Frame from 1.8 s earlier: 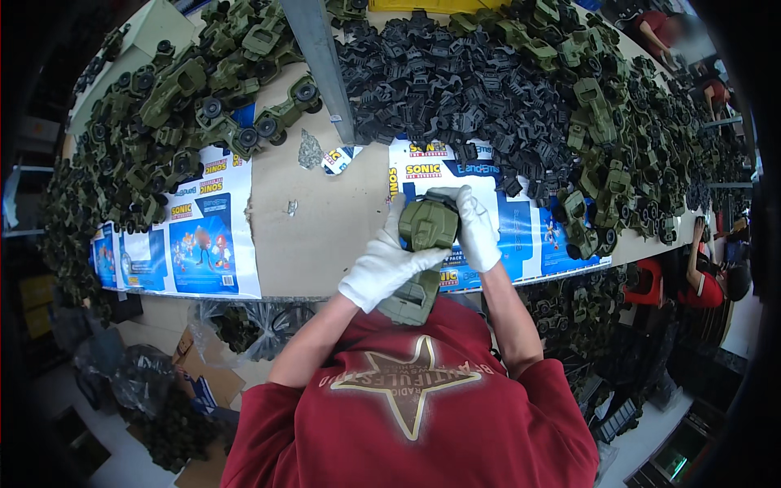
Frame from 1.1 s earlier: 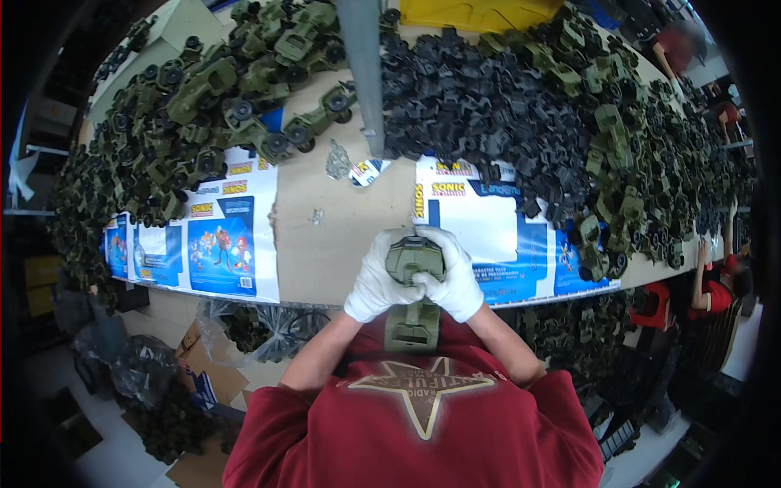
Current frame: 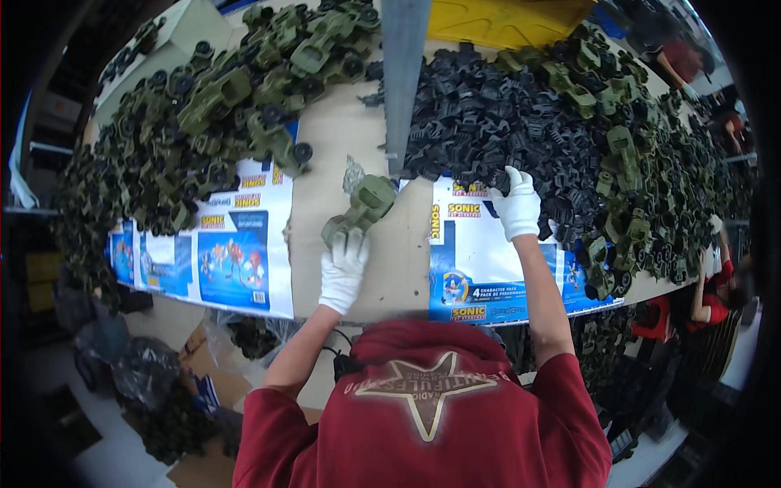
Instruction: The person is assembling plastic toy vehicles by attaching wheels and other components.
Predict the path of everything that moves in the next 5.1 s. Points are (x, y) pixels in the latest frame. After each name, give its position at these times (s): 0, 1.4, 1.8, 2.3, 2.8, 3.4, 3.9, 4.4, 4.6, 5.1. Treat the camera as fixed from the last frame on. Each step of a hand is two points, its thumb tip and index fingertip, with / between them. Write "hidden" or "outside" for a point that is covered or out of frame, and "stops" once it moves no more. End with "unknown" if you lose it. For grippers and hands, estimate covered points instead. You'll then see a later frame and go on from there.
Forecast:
green toy jeep: (360, 210) (410, 295) (426, 307) (442, 309) (437, 318) (424, 309) hidden hidden hidden hidden
black plastic grille: (500, 183) (460, 241) (463, 254) (457, 252) (447, 266) (429, 255) hidden hidden hidden hidden
green toy jeep: (281, 143) (281, 143) (281, 143) (281, 143) (281, 143) (281, 143) (303, 155) (348, 243) (343, 239) (418, 315)
black plastic grille: hidden hidden hidden hidden hidden hidden hidden (481, 213) (468, 244) (457, 246)
left hand: (357, 256)/(357, 236) (428, 296)/(413, 242) (450, 305)/(428, 262) (464, 300)/(446, 234) (450, 314)/(442, 249) (435, 291)/(428, 246) (321, 155)/(289, 149) (364, 251)/(345, 238) (345, 221)/(328, 216) (426, 297)/(419, 255)
right hand: (496, 191)/(507, 169) (470, 254)/(460, 232) (484, 267)/(461, 245) (489, 245)/(455, 243) (442, 302)/(459, 256) (432, 296)/(438, 262) (596, 178)/(586, 160) (475, 219)/(480, 213) (472, 268)/(474, 246) (471, 255)/(455, 232)

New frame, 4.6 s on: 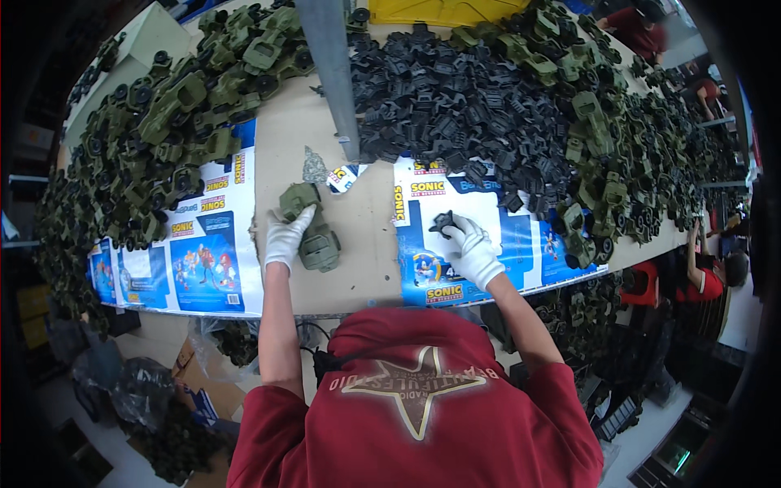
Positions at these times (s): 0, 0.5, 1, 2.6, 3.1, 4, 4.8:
green toy jeep: (310, 226) (382, 291) (401, 304) hidden hidden hidden hidden
black plastic grille: (443, 223) (428, 224) (428, 230) hidden hidden hidden hidden
left hand: (315, 210)/(299, 206) (399, 278)/(389, 236) (430, 283)/(415, 242) (351, 246)/(342, 230) (378, 267)/(371, 260) (408, 271)/(394, 261) (327, 247)/(317, 241)
right hand: (449, 248)/(449, 225) (442, 231)/(426, 210) (451, 240)/(424, 222) (638, 217)/(629, 197) (566, 256)/(578, 246) (586, 208)/(587, 194) (530, 180)/(532, 176)

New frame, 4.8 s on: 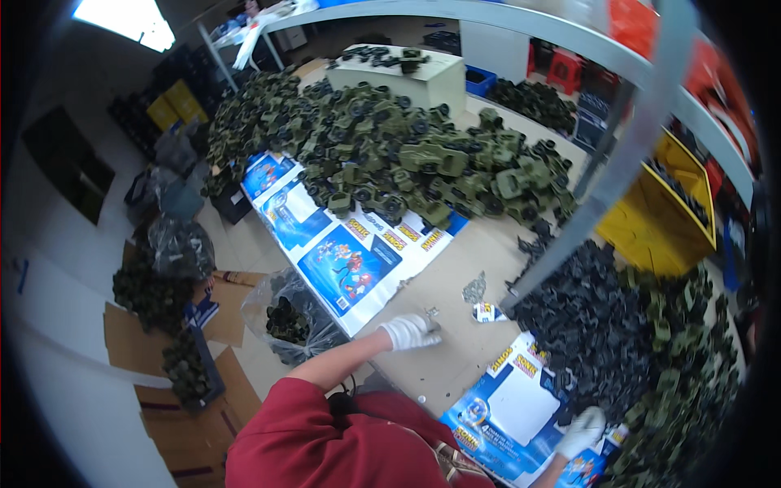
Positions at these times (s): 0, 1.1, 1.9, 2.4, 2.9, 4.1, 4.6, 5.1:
green toy jeep: hidden hidden hidden hidden hidden (345, 327) (353, 330) (465, 382)
left hand: (437, 340)/(432, 331) (349, 187)/(341, 176) (327, 150)/(313, 144) (341, 160)/(328, 143) (368, 202)/(359, 178) (343, 290)/(330, 285) (345, 317)/(333, 293) (437, 375)/(436, 326)
right hand: (588, 410)/(592, 408) (459, 146)/(465, 155) (401, 109)/(408, 105) (400, 135)/(402, 128) (434, 168)/(432, 153) (409, 369)/(408, 361) (460, 401)/(491, 382) (477, 410)/(462, 390)

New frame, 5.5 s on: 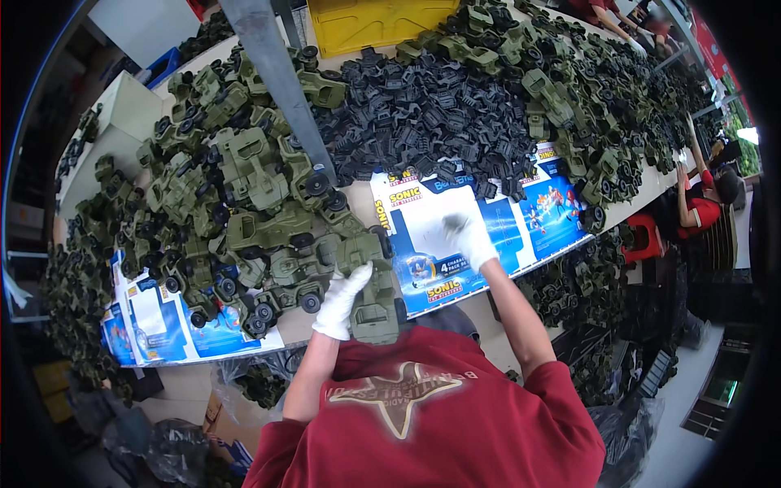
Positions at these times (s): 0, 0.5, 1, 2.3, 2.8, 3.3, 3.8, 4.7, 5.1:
green toy jeep: (367, 283) (393, 302) (415, 286) (438, 287) (441, 290) (448, 273) hidden hidden hidden
black plastic grille: hidden (434, 203) (453, 236) (439, 227) (431, 241) hidden hidden hidden hidden
green toy jeep: (271, 228) (271, 228) (271, 228) (271, 228) (271, 228) (271, 228) (271, 240) (334, 223) (439, 239)
black plastic grille: hidden hidden hidden hidden hidden hidden (480, 183) (455, 225) (492, 212)
left hand: (368, 267)/(367, 253) (399, 280)/(394, 269) (424, 270)/(409, 247) (452, 273)/(430, 244) (458, 288)/(419, 234) (396, 240)/(374, 224) (316, 216)/(295, 199) (366, 265)/(352, 233) (442, 282)/(450, 259)
right hand: (434, 230)/(433, 222) (435, 218)/(441, 193) (462, 248)/(450, 227) (458, 224)/(430, 221) (440, 272)/(433, 233) (463, 261)/(444, 258) (476, 191)/(488, 176) (458, 236)/(454, 215) (486, 216)/(493, 196)

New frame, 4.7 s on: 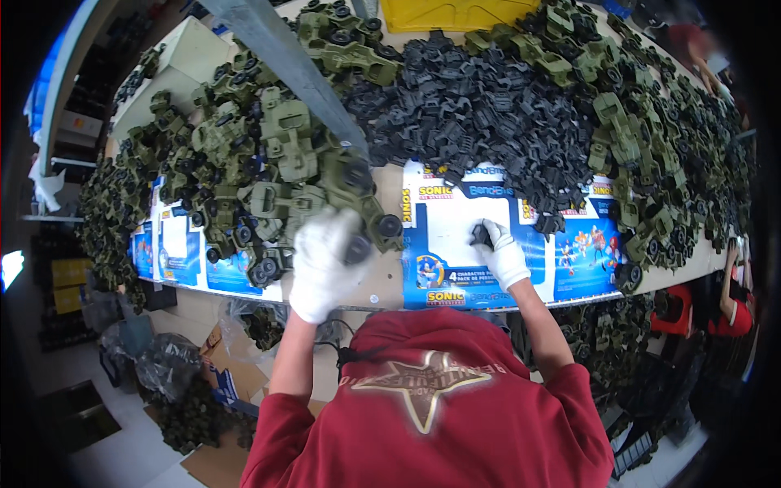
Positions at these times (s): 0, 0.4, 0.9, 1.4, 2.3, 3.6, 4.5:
green toy jeep: (345, 201) (460, 244) (471, 251) (482, 282) (478, 283) hidden hidden
black plastic grille: (482, 234) (524, 234) (498, 260) (528, 236) (490, 228) hidden hidden
green toy jeep: (379, 223) (379, 223) (379, 223) (379, 223) (379, 223) (387, 216) (443, 264)
black plastic grille: hidden hidden hidden hidden hidden (554, 206) (504, 244)
left hand: (364, 251)/(354, 217) (447, 289)/(462, 268) (441, 235)/(434, 197) (501, 282)/(498, 240) (497, 282)/(476, 227) (415, 250)/(394, 224) (458, 264)/(439, 227)
right hand: (482, 247)/(483, 224) (516, 236)/(531, 217) (492, 272)/(492, 252) (544, 247)/(526, 226) (517, 220)/(486, 219) (549, 211)/(567, 200) (497, 248)/(515, 236)

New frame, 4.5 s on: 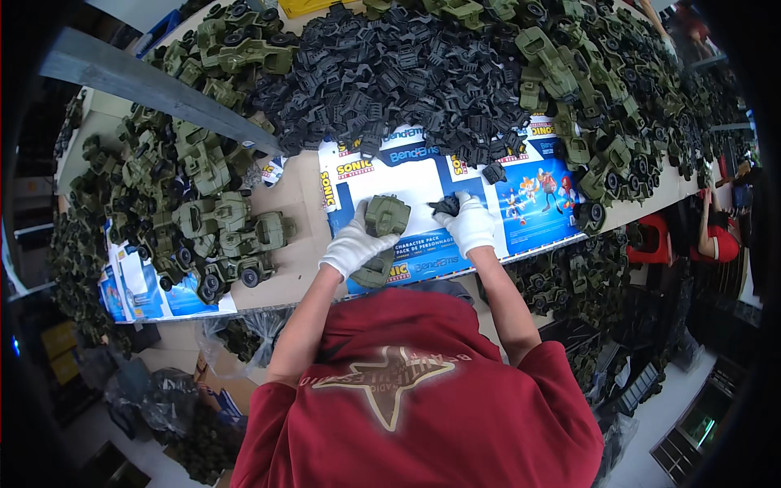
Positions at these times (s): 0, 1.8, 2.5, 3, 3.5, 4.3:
green toy jeep: (381, 240) (387, 258) (383, 268) (385, 264) hidden hidden
black plastic grille: (445, 206) (408, 195) (384, 206) hidden hidden hidden
green toy jeep: (214, 216) (214, 216) (214, 216) (214, 216) (214, 215) (273, 208)
black plastic grille: hidden (485, 175) (485, 175) (485, 175) (485, 175) (461, 204)
left hand: (396, 237)/(371, 203) (402, 249)/(389, 208) (403, 258)/(381, 199) (374, 229)/(356, 201) (198, 207)/(180, 233) (286, 228)/(257, 196)
right hand: (438, 213)/(456, 196) (425, 196)/(404, 187) (383, 235)/(388, 197) (403, 241)/(385, 236) (500, 150)/(509, 141) (477, 197)/(487, 182)

